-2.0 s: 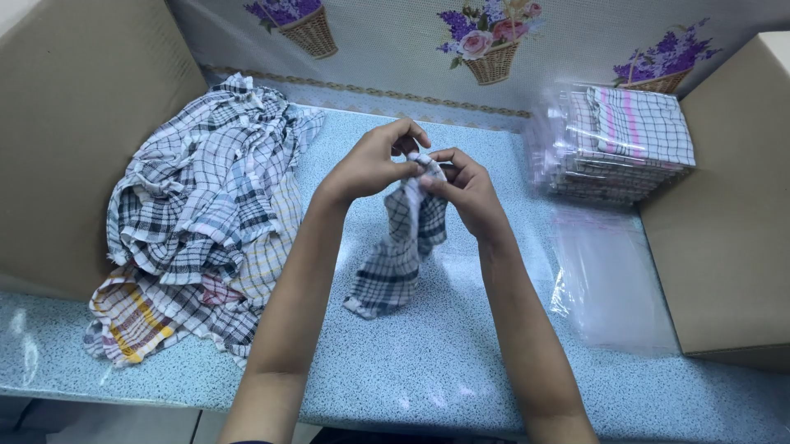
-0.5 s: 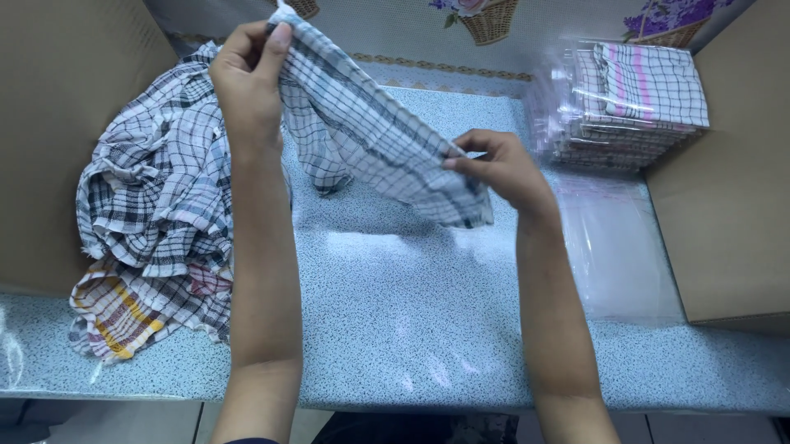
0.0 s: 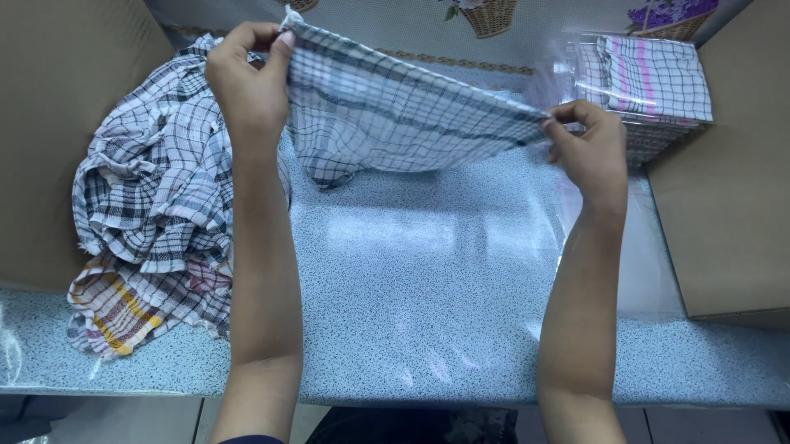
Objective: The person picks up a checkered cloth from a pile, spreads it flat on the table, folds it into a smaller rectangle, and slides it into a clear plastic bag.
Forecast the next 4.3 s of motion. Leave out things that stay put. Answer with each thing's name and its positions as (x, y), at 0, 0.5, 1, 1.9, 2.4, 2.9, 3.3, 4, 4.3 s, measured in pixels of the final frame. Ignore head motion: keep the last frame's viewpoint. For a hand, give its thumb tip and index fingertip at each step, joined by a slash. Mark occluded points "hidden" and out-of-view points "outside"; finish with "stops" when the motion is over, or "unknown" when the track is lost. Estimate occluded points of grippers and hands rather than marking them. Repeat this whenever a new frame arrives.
white and dark green checkered cloth: (395, 111) (448, 51) (435, 201) (441, 188) (435, 113) (432, 168) (442, 192) (432, 192) (431, 192)
left hand: (288, 36)/(289, 32) (284, 25)/(277, 20) (342, 171)/(347, 161) (346, 112)/(353, 111) (328, 137)/(327, 140) (335, 170)/(320, 168) (326, 165)/(323, 172) (335, 166)/(335, 165) (334, 142)/(335, 143)
right hand: (544, 123)/(544, 121) (635, 81)/(650, 79) (573, 192)/(566, 184) (560, 144)/(553, 140) (549, 170)/(565, 152) (572, 187)/(574, 179) (589, 201)/(584, 177) (538, 193)/(533, 180) (535, 171)/(534, 154)

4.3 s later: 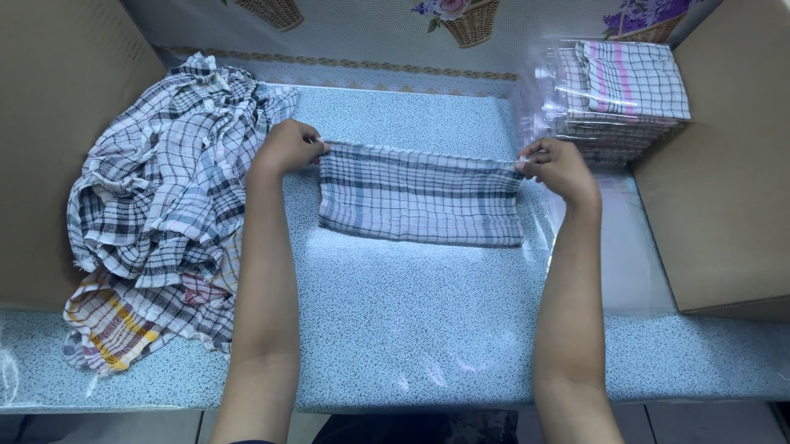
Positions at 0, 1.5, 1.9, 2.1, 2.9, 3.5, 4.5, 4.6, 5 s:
white and dark green checkered cloth: (421, 196) (425, 191) (426, 158) (430, 138) (421, 131) (422, 130) (423, 131) (422, 126) (422, 163)
left hand: (324, 151)/(325, 152) (343, 145)/(337, 142) (322, 106)/(317, 110) (319, 91)/(316, 95) (301, 76)/(294, 76) (300, 73)/(291, 77) (305, 74)/(298, 73) (303, 73)/(294, 71) (303, 99)/(291, 91)
right hand: (522, 172)/(520, 156) (518, 164)/(519, 153) (541, 139)/(551, 127) (549, 129)/(559, 118) (555, 118)/(561, 112) (555, 112)/(561, 112) (556, 115)/(541, 111) (545, 120)/(542, 113) (548, 134)/(542, 133)

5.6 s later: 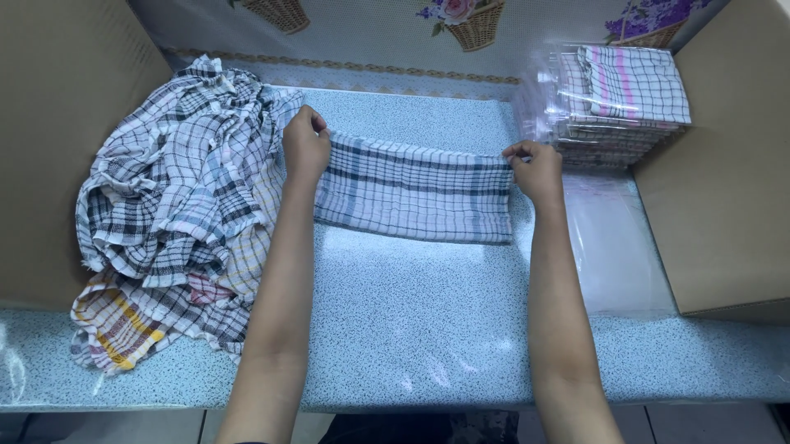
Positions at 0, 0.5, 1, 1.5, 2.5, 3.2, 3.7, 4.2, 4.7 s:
white and dark green checkered cloth: (416, 189) (411, 196) (409, 193) (409, 193) (408, 194) (389, 187) (382, 185) (367, 180) (368, 177)
left hand: (324, 133)/(322, 129) (389, 165)/(392, 145) (415, 192)/(398, 156) (403, 182)/(379, 149) (383, 175)/(360, 152) (360, 162)/(329, 149) (446, 221)/(435, 166) (413, 138)/(411, 152) (402, 137)/(399, 132)
right hand: (514, 162)/(505, 153) (447, 171)/(433, 155) (401, 203)/(414, 164) (416, 186)/(434, 157) (438, 192)/(452, 165) (477, 177)/(493, 178) (472, 177)/(476, 178) (426, 196)/(414, 174) (414, 210)/(399, 194)

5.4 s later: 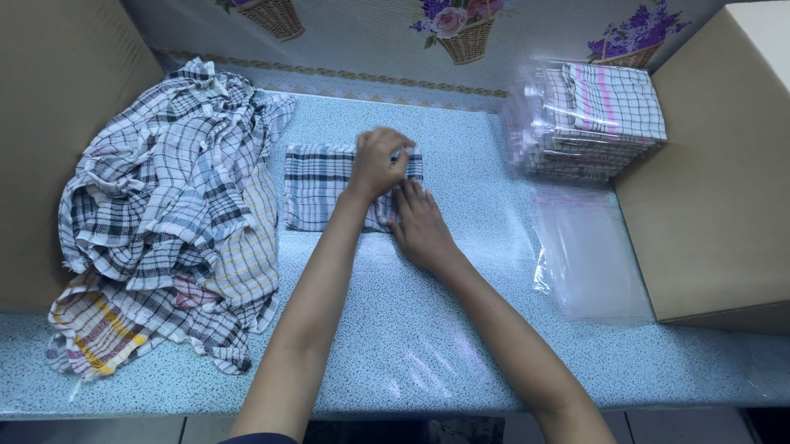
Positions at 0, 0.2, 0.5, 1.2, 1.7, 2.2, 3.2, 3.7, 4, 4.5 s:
white and dark green checkered cloth: (353, 190) (352, 189) (349, 189) (373, 188) (381, 187) (394, 185) (404, 184) (404, 183) (411, 179) (405, 183)
left hand: (408, 151)/(414, 146) (413, 166)/(420, 163) (407, 168)/(414, 154) (322, 142)/(298, 129) (383, 162)/(399, 158) (364, 168)/(366, 174) (389, 197)/(382, 198) (437, 209)/(416, 189) (393, 203)/(402, 194) (378, 173)/(380, 168)
right hand: (385, 216)/(394, 188) (383, 219)/(394, 194) (380, 223)/(392, 195) (405, 218)/(427, 194) (406, 219)/(419, 199) (394, 226)/(410, 214) (445, 194)/(444, 185) (434, 196)/(435, 178) (457, 182)/(451, 170) (450, 185)/(452, 180)

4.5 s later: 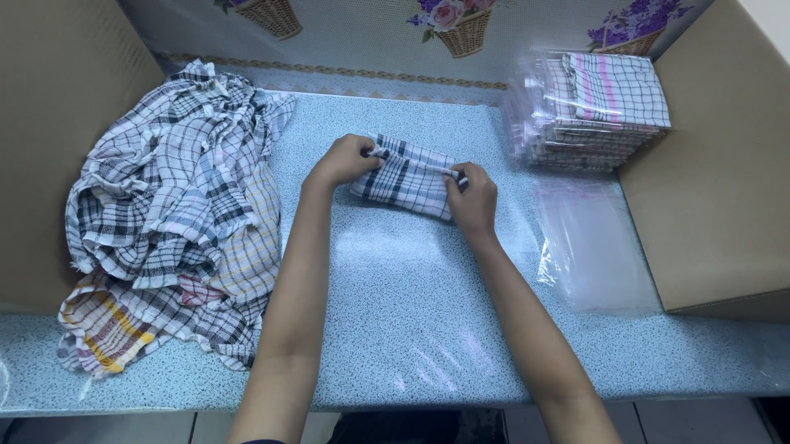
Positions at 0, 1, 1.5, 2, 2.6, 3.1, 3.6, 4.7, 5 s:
left hand: (377, 168)/(380, 164) (372, 166)/(370, 162) (372, 166)/(369, 162) (413, 166)/(411, 149) (413, 172)/(413, 153) (412, 169)/(403, 147) (414, 167)/(394, 142) (404, 159)/(380, 136) (404, 166)/(403, 151)
right hand: (449, 178)/(451, 173) (443, 187)/(445, 178) (445, 190)/(449, 179) (402, 197)/(420, 171) (406, 192)/(424, 170) (404, 191)/(426, 167) (415, 189)/(438, 169) (528, 196)/(527, 196) (523, 194)/(527, 193)

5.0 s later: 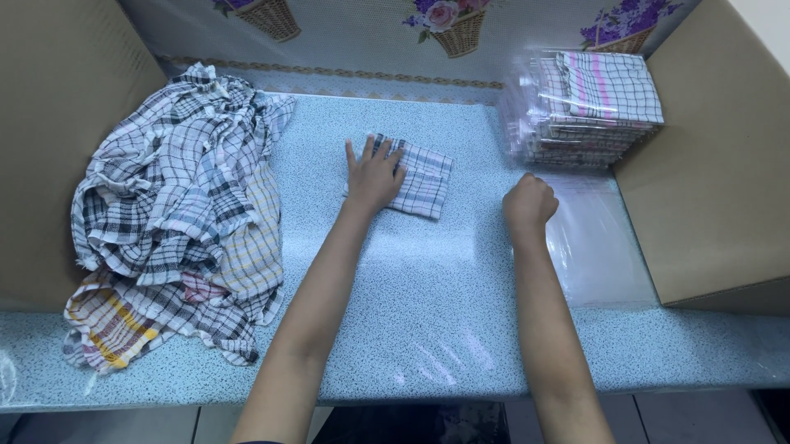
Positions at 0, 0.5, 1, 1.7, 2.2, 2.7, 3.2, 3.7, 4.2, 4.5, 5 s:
white and dark green checkered cloth: (402, 176) (392, 196) (376, 200) (375, 200) (379, 197) (417, 195) (441, 206) stops
clear plastic bag: (590, 239) (505, 224) (412, 178) (382, 156) (362, 146) (364, 144) (368, 148) (377, 153) (370, 166) (399, 154) (396, 152)
left hand: (404, 167)/(403, 152) (389, 161)/(397, 156) (372, 172)/(377, 166) (345, 158)/(349, 154) (309, 151)/(309, 145) (348, 159)/(357, 153) (377, 177)/(378, 174) (393, 177)/(401, 176) (404, 186)/(408, 186) (404, 190)/(410, 182) (389, 188)/(397, 183)
right hand: (521, 193)/(525, 191) (462, 177)/(461, 176) (404, 193)/(395, 194) (408, 191)/(402, 192) (394, 215)/(383, 191) (404, 200)/(431, 189) (426, 183)/(439, 182) (436, 175)/(439, 162) (411, 188)/(414, 185) (423, 181)/(422, 181) (425, 186)/(427, 164)

